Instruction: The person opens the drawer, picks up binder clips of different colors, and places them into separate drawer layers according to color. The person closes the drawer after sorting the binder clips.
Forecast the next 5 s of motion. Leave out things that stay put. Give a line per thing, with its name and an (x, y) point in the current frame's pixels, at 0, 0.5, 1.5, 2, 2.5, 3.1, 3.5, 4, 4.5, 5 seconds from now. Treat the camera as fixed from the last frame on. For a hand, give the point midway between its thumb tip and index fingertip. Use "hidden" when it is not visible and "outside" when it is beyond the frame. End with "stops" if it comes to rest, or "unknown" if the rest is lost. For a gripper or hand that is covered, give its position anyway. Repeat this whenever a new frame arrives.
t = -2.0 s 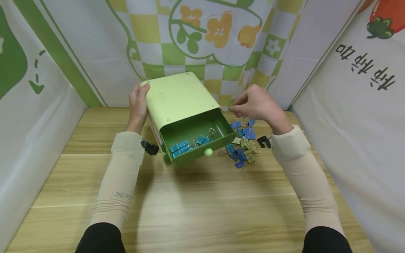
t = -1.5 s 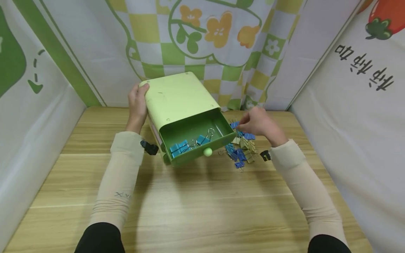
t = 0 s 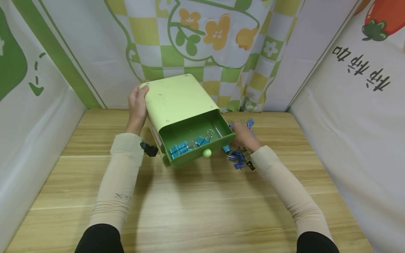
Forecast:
teal binder clip: (227, 149) (228, 136) (232, 110) (221, 120) (215, 130) (213, 132) (212, 131) (214, 135) stops
right hand: (228, 143) (229, 131) (234, 110) (223, 112) (214, 120) (207, 123) (207, 120) (207, 117) (225, 108) (231, 118)

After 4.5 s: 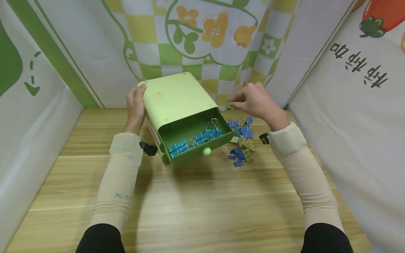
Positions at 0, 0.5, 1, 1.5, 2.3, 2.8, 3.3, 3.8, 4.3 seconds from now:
teal binder clip: hidden hidden hidden hidden (233, 125) (235, 118) (236, 110) (226, 112) (211, 120)
right hand: (224, 106) (230, 116) (230, 125) (228, 127) (235, 123) (238, 116) (238, 110) (230, 110) (216, 115)

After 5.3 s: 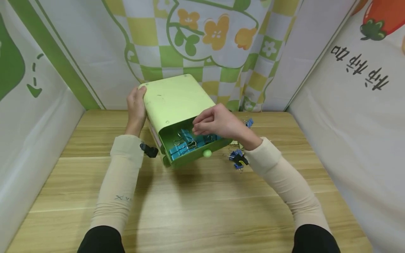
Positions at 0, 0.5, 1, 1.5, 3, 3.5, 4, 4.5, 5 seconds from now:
green top drawer: (197, 143) (197, 143) (197, 143) (197, 142) (194, 130) (191, 124) stops
right hand: (189, 127) (199, 131) (209, 156) (206, 162) (196, 141) (192, 134) (189, 131) stops

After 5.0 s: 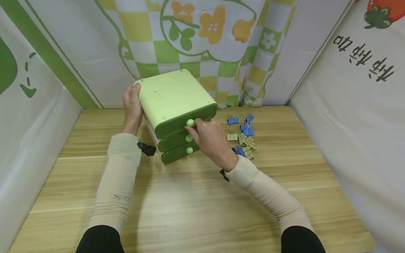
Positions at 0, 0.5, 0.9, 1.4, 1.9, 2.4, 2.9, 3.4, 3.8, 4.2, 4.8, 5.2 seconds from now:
green middle drawer: (185, 138) (185, 138) (186, 138) (188, 142) (191, 145) (192, 150) (194, 152) stops
right hand: (185, 130) (186, 142) (184, 143) (188, 147) (193, 155) (197, 165) (199, 170) (209, 166) (235, 160) (236, 163) stops

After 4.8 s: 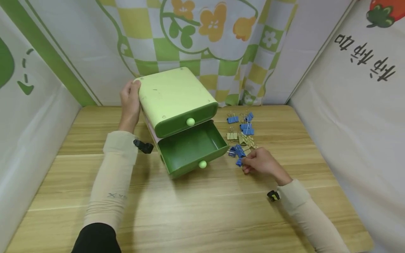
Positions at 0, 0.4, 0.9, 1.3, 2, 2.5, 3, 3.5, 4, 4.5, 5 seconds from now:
small blue binder clip: (240, 162) (241, 164) (240, 160) (238, 143) (211, 135) (186, 149) (176, 161) stops
right hand: (236, 163) (238, 163) (238, 157) (236, 142) (211, 134) (186, 145) (174, 158) (183, 147) (212, 133) (224, 134) (219, 145)

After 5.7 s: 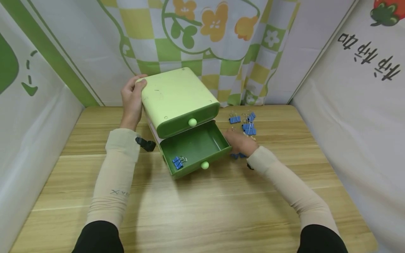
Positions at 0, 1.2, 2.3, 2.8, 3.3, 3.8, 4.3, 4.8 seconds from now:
blue binder clip: (234, 155) (231, 134) (199, 147) (188, 156) (184, 159) stops
right hand: (220, 147) (227, 127) (199, 139) (188, 149) (184, 152) (192, 143) (216, 132) (227, 137)

